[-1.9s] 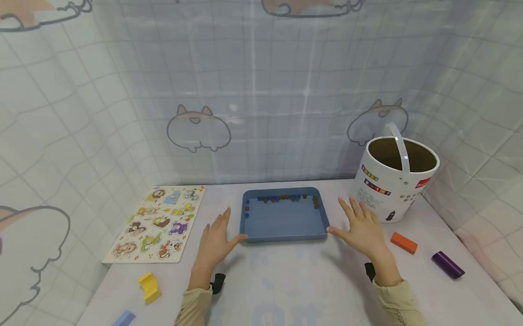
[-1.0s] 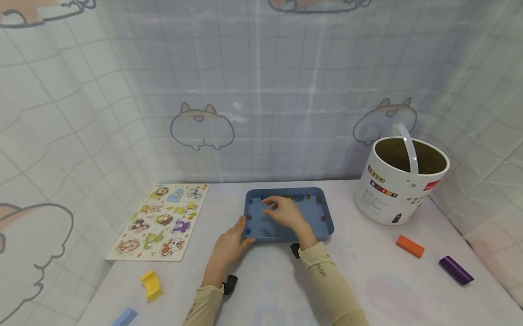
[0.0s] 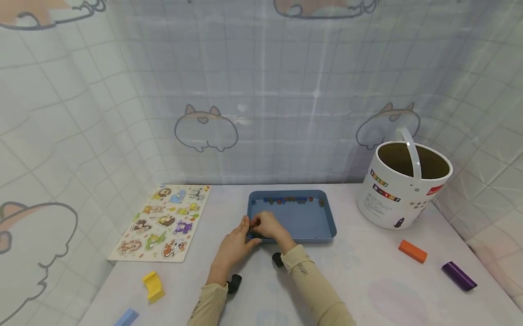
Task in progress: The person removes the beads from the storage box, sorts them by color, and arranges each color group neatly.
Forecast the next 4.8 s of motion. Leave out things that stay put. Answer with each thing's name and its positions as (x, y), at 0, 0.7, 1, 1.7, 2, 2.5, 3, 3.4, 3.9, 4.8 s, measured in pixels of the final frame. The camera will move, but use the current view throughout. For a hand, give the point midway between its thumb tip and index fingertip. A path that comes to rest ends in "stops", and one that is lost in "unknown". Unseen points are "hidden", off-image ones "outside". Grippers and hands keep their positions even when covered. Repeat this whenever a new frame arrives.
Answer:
red glass bead: hidden (255, 244) (250, 267) (247, 272) stops
blue glass bead: hidden hidden hidden hidden hidden hidden hidden hidden (256, 227) (249, 276)
right hand: (243, 231) (249, 249) (242, 267) (241, 277) (239, 274) (257, 230) (245, 233) (242, 239) (248, 227) (243, 280)

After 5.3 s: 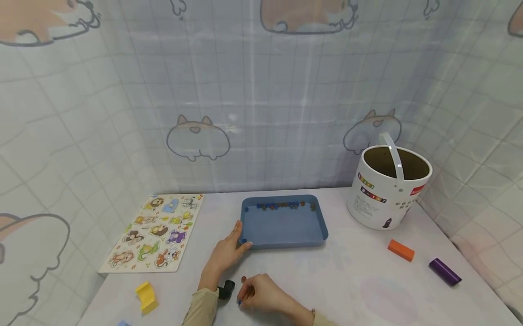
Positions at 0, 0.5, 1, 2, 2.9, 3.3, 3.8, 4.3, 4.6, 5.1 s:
blue glass bead: (244, 241) (244, 241) (244, 241) hidden (253, 283) (248, 305) (250, 311) stops
right hand: (233, 308) (240, 272) (246, 229) (239, 237) (244, 285) (242, 308) (244, 280) (263, 237) (249, 244) (238, 246)

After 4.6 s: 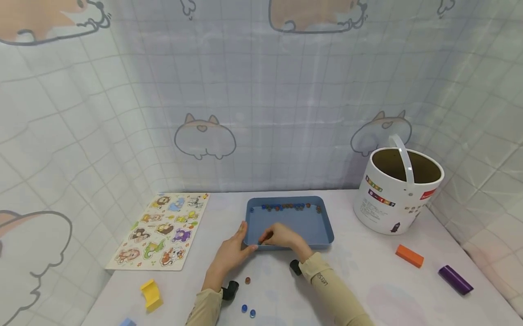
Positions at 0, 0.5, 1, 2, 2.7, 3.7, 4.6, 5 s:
red glass bead: hidden hidden hidden (261, 248) (257, 277) stops
right hand: (253, 245) (242, 247) (242, 244) (253, 251) (249, 279) (260, 234) (242, 244) (255, 227)

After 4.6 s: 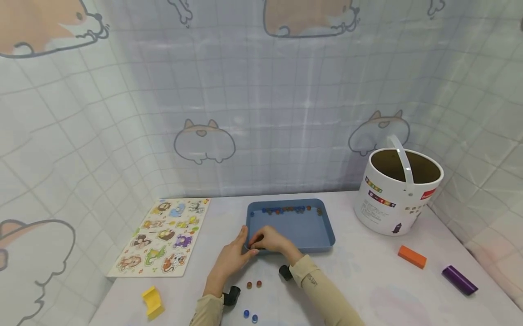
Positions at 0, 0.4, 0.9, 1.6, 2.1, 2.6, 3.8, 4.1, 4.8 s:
red glass bead: hidden (263, 230) (271, 248) (265, 282) stops
right hand: (242, 248) (255, 230) (263, 250) (258, 287) (264, 253) (276, 202) (270, 214) (270, 210) (274, 219)

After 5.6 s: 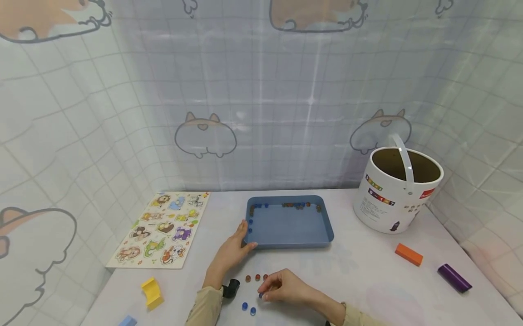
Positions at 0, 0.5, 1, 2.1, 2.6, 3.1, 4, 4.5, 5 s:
blue glass bead: (261, 295) (264, 305) stops
brownish-red glass bead: hidden hidden hidden (251, 225) (254, 227) (257, 230) (275, 261) (273, 276) (275, 277)
right hand: (254, 298) (255, 310) (245, 319) (250, 231) (242, 246) (249, 231) (267, 262) (265, 279) (270, 237)

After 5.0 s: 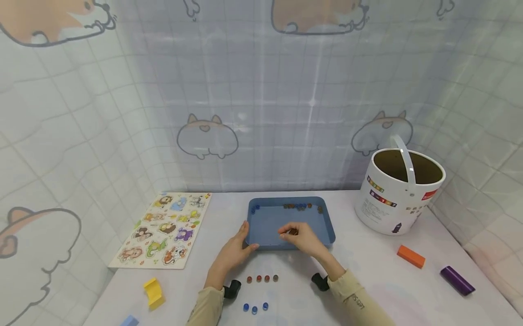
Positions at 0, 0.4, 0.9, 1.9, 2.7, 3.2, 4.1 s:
red glass bead: hidden hidden hidden (259, 230) (286, 262) (285, 278) (284, 278)
right hand: (272, 237) (258, 239) (244, 245) (252, 231) (278, 262) (277, 282) (272, 239)

